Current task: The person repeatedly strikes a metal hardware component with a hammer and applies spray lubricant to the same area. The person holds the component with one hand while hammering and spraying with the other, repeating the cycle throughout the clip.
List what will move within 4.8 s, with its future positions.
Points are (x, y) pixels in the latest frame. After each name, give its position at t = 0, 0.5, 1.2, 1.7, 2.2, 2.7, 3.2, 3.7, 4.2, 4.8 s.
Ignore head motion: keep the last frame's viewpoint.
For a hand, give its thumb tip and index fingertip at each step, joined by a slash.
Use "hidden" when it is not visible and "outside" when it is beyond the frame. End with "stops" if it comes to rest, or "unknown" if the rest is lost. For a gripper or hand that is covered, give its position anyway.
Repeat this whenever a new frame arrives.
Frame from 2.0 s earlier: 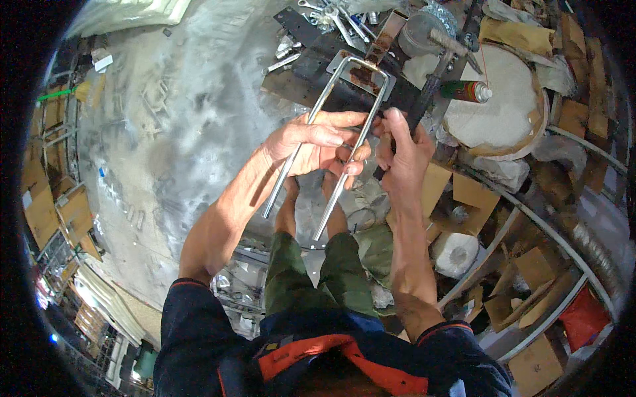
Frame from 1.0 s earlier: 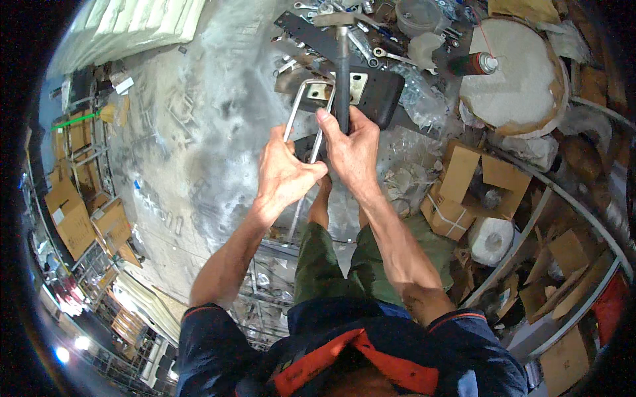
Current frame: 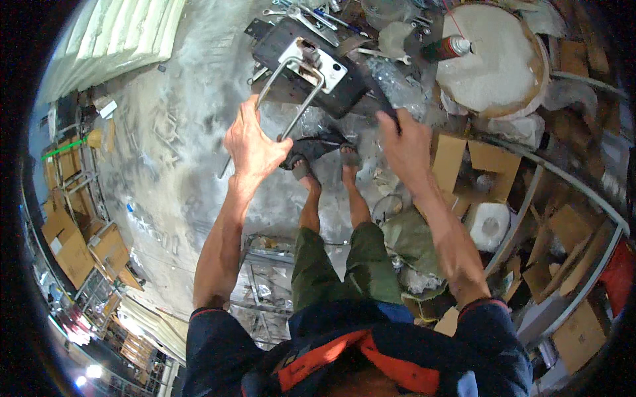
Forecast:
black padded rest with chrome U-shaped rod bracket: (301, 73) (304, 67) (301, 62) (315, 54) (315, 58) (310, 59) (315, 69) (321, 79) stops
claw hammer with black handle: (378, 91) (371, 96) (385, 76) (383, 86) (400, 80) (427, 72) (398, 85) (416, 71) (387, 68) (394, 61)
left hand: (283, 137)/(255, 100) (284, 128)/(259, 91) (277, 119)/(255, 82) (294, 117)/(269, 76) (294, 124)/(269, 82) (289, 124)/(264, 84) (285, 126)/(267, 84) (258, 115)/(270, 68) stops
right hand: (385, 116)/(394, 119) (383, 113)/(396, 118) (388, 97)/(401, 104) (394, 108)/(410, 114) (403, 101)/(412, 111) (400, 106)/(412, 116) (404, 110)/(417, 113) (398, 100)/(418, 108) (401, 92)/(416, 96) (400, 79)/(413, 83)

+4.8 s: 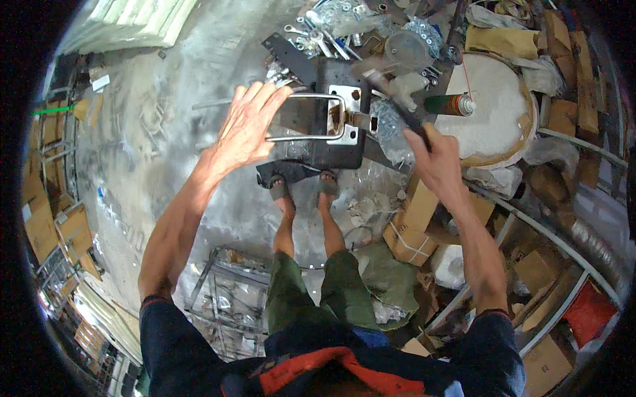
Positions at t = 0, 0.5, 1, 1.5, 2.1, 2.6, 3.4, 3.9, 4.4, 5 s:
black padded rest with chrome U-shaped rod bracket: (335, 116) (348, 109) (327, 110) (274, 115) (240, 165) (245, 181) (239, 186) (243, 150) (287, 118) (266, 141)
claw hammer with black handle: (405, 112) (396, 119) (431, 129) (373, 246) (340, 250) (331, 249) (331, 247) (334, 248) (344, 227) (342, 216)
left hand: (260, 134)/(286, 89) (272, 130)/(298, 85) (266, 151)/(278, 101) (243, 197)/(248, 165) (234, 201)/(237, 208) (229, 175)/(252, 204) (227, 171)/(241, 194) (249, 197)/(245, 198) (282, 183)/(250, 147) (267, 204)/(235, 172)
right hand: (408, 132)/(417, 136) (406, 144)/(416, 145) (413, 159)/(411, 168) (358, 256)/(360, 267) (326, 261)/(330, 269) (319, 262)/(326, 268) (321, 260)/(326, 268) (323, 263)/(327, 268) (336, 250)/(340, 253) (336, 241)/(338, 239)

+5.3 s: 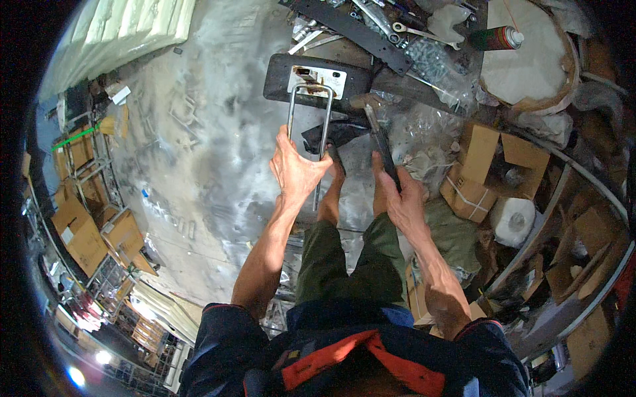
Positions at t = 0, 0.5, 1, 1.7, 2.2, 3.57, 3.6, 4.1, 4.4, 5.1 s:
black padded rest with chrome U-shaped rod bracket: (312, 89) (312, 87) (319, 71) (318, 72) (315, 72) (316, 75) (317, 75) stops
claw hammer with black handle: (381, 141) (395, 148) (396, 139) (380, 107) (384, 85) (415, 90) (439, 102) (383, 91) (366, 96) (355, 105)
left hand: (323, 153)/(285, 126) (328, 149)/(290, 125) (334, 131)/(292, 104) (339, 134)/(293, 103) (334, 132)/(288, 103) (339, 138)/(294, 109) (338, 138)/(293, 109) (342, 136)/(299, 104) (339, 128)/(294, 97) (344, 134)/(297, 103)
right hand: (384, 175)/(388, 161) (391, 177)/(393, 176) (391, 165)/(392, 168) (369, 130)/(380, 135) (383, 115)/(394, 131) (384, 124)/(394, 129) (386, 127)/(395, 132) (387, 124)/(397, 127) (374, 125)/(382, 124) (372, 127)/(384, 131)

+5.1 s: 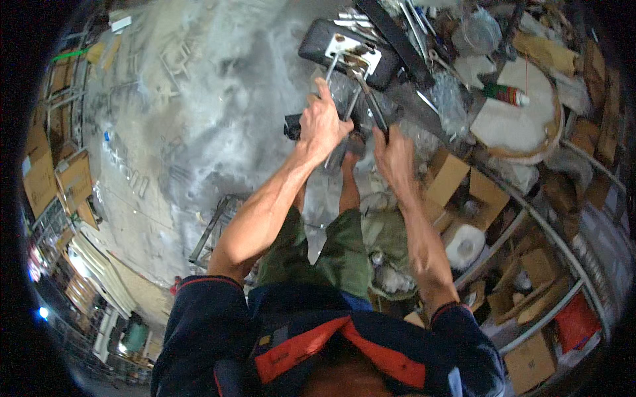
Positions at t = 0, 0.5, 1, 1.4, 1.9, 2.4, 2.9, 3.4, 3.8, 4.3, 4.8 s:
black padded rest with chrome U-shaped rod bracket: (350, 62) (352, 59) (353, 62) (349, 60) (355, 58) (352, 56) (353, 59) (346, 52) (307, 49) (310, 70) (325, 83)
claw hammer with black handle: (373, 104) (466, 125) (396, 100) (407, 94) (411, 103) (424, 93) (396, 89) (439, 109) (451, 103) (446, 95) (444, 94)
left hand: (350, 126)/(318, 84) (347, 125)/(315, 81) (349, 123)/(315, 80) (347, 121)/(310, 78) (352, 122)/(318, 77) (346, 119)/(313, 75) (352, 123)/(317, 78) (341, 113)/(311, 74) (314, 121)/(290, 90) (308, 130)/(304, 120) (336, 103)/(322, 121)
right hand: (382, 129)/(390, 135) (428, 134)/(417, 140) (399, 129)/(405, 139) (399, 117)/(405, 125) (404, 121)/(406, 123) (406, 114)/(408, 125) (395, 114)/(402, 122) (428, 131)/(428, 136) (447, 124)/(452, 125) (446, 114)/(454, 111) (443, 112)/(452, 108)

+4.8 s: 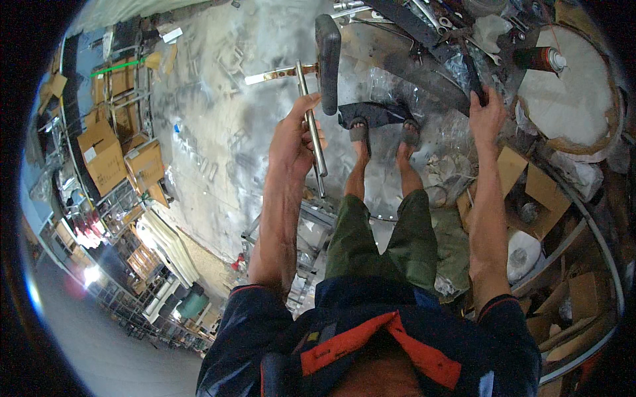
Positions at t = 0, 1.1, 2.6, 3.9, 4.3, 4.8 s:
black padded rest with chrome U-shaped rod bracket: (305, 76) (316, 80) (334, 69) (314, 115) (314, 109) (324, 92)
claw hammer with black handle: (472, 71) (472, 70) (470, 71) (381, 60) (394, 48) (404, 68)
left hand: (314, 93)/(313, 112) (328, 98)/(325, 117) (344, 125)/(313, 97) (312, 171)/(288, 145) (307, 166)/(284, 138) (314, 149)/(289, 118)
right hand: (473, 92)/(484, 87) (475, 92)/(485, 88) (473, 95)/(482, 89) (391, 74)/(399, 80) (395, 68)/(406, 72) (402, 79)/(413, 88)

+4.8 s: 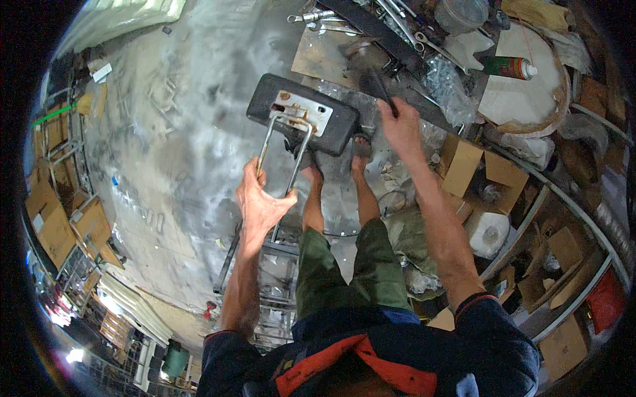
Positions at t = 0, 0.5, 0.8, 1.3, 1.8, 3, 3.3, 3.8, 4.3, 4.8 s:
black padded rest with chrome U-shaped rod bracket: (293, 121) (318, 77) (323, 68) (332, 59) (331, 63) (336, 59) (336, 56) (336, 57) (340, 57) (346, 53)
claw hammer with black handle: (379, 85) (390, 82) (381, 72) (383, 91) (368, 97) (375, 97) (469, 151) (402, 85) (534, 164) (507, 129)
left hand: (292, 189)/(256, 158) (316, 145)/(280, 116) (324, 136)/(287, 107) (331, 126)/(306, 102) (342, 138)/(304, 100) (343, 136)/(308, 111) (347, 136)/(312, 111) (346, 130)/(309, 105) (352, 132)/(315, 106) (352, 127)/(320, 103)
right hand: (380, 98)/(387, 106) (388, 97)/(395, 103) (382, 89)/(389, 96) (378, 120)/(379, 122) (366, 127)/(370, 124) (387, 123)/(388, 135) (400, 126)/(399, 139) (399, 116)/(398, 131) (449, 141)/(432, 151) (409, 127)/(409, 129)

